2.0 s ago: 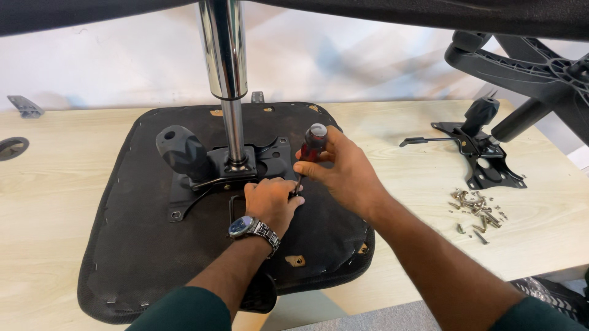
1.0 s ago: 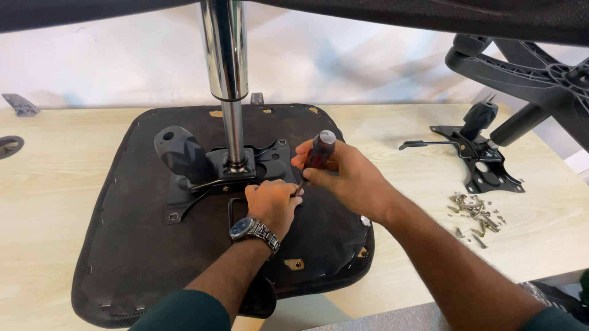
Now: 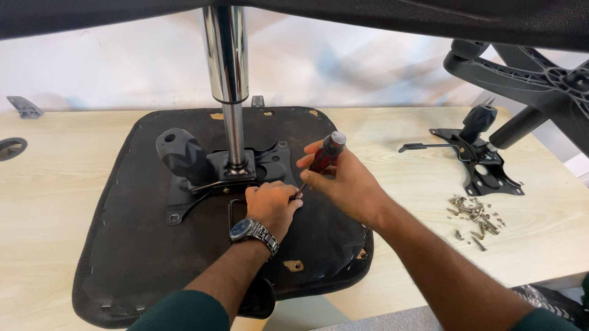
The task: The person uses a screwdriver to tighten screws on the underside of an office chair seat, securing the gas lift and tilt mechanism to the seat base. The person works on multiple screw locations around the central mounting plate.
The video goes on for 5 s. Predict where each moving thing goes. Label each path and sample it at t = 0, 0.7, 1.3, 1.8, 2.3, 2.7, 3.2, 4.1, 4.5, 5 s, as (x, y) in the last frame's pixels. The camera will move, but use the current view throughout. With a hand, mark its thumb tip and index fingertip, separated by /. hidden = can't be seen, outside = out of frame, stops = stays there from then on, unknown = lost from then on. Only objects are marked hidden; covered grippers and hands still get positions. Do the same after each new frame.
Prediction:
red and black screwdriver: (323, 159) (321, 159) (322, 168) (317, 167) (308, 169) (311, 167) (312, 169) (310, 170) (309, 174) (314, 169)
right hand: (302, 174)/(308, 153) (306, 175)/(310, 167) (304, 183)/(307, 174) (301, 185)/(305, 172) (292, 186)/(302, 169) (298, 185)/(296, 172) (295, 187)/(299, 160) (296, 190)/(299, 171) (293, 194)/(289, 173) (293, 190)/(310, 176)

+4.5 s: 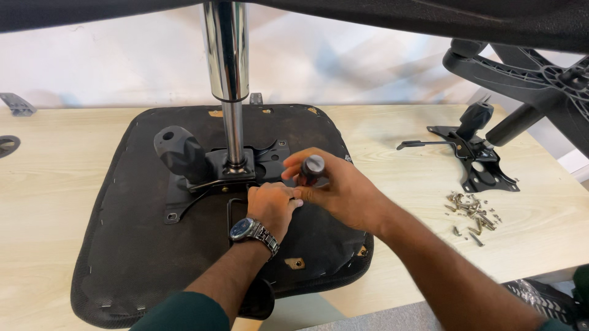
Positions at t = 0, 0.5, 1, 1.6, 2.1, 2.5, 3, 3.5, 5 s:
red and black screwdriver: (309, 173) (314, 168) (318, 168) (318, 170) (316, 165) (307, 169) (316, 170) (311, 172) (322, 172)
right hand: (293, 193)/(289, 172) (293, 188)/(309, 174) (297, 186)/(312, 176) (295, 189)/(307, 177) (301, 184)/(301, 169) (286, 192)/(300, 173) (293, 191)/(316, 178) (290, 193)/(298, 180) (292, 188)/(299, 182)

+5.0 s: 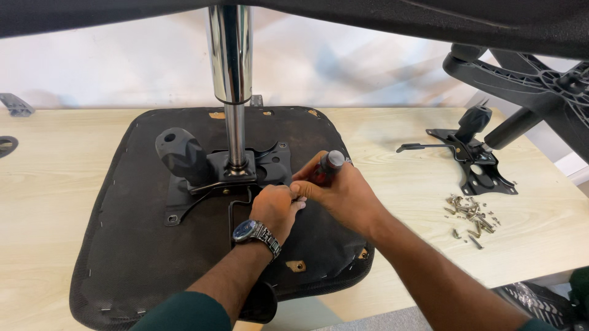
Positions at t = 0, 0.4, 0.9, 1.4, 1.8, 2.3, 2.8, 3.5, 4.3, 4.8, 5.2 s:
red and black screwdriver: (323, 173) (315, 165) (309, 167) (311, 166) (310, 168) (315, 169) (319, 171) (317, 169) (312, 167) (314, 169) (316, 162)
left hand: (304, 201)/(296, 204) (304, 200)/(302, 197) (304, 200)/(300, 199) (304, 201)/(298, 201) (305, 199)/(297, 201) (303, 202)/(297, 203) (303, 201)/(298, 199) (303, 202)/(299, 202) (303, 202)/(299, 200) (301, 202)/(299, 199) (300, 205)/(298, 192)
right hand: (293, 189)/(300, 182) (300, 184)/(298, 170) (298, 187)/(293, 168) (291, 186)/(299, 167) (289, 190)/(303, 174) (300, 190)/(301, 176) (297, 188)/(294, 172) (296, 188)/(302, 176) (300, 191)/(312, 175) (303, 190)/(301, 174) (299, 185)/(319, 173)

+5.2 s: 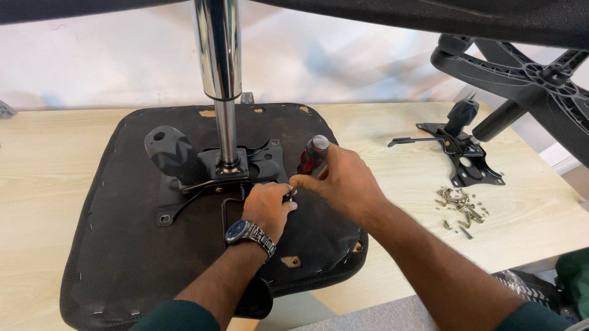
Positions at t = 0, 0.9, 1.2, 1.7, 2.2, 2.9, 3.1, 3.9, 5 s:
red and black screwdriver: (310, 160) (303, 159) (298, 161) (304, 159) (310, 164) (299, 158) (298, 158) (293, 159) (292, 160)
right hand: (294, 182)/(313, 170) (284, 178)/(302, 162) (292, 182)/(287, 165) (287, 183)/(292, 155) (285, 183)/(310, 170) (284, 178)/(299, 159) (290, 177)/(288, 153) (282, 183)/(285, 155) (286, 180)/(285, 165)

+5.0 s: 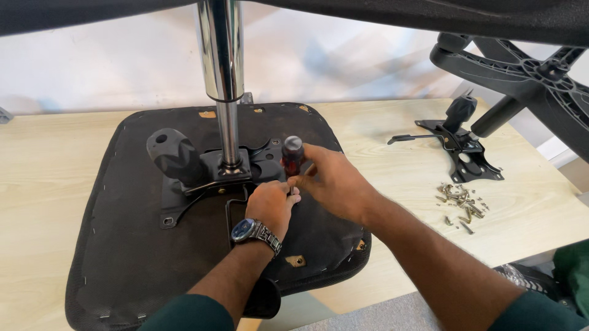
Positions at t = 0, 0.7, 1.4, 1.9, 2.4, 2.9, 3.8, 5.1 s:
red and black screwdriver: (293, 160) (303, 157) (309, 155) (307, 155) (308, 155) (314, 155) (304, 157) (303, 159)
right hand: (287, 180)/(286, 165) (287, 178)/(307, 159) (293, 179)/(309, 161) (294, 179)/(309, 166) (297, 175)/(302, 160) (301, 172)/(307, 151) (291, 180)/(305, 163) (282, 183)/(306, 170)

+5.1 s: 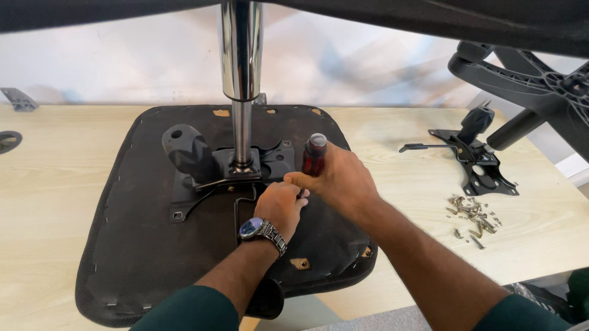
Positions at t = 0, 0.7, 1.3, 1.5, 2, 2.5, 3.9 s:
right hand: (290, 183)/(315, 171) (296, 177)/(315, 163) (295, 183)/(305, 165) (306, 178)/(310, 165) (301, 176)/(303, 154) (296, 178)/(308, 154) (299, 175)/(307, 162)

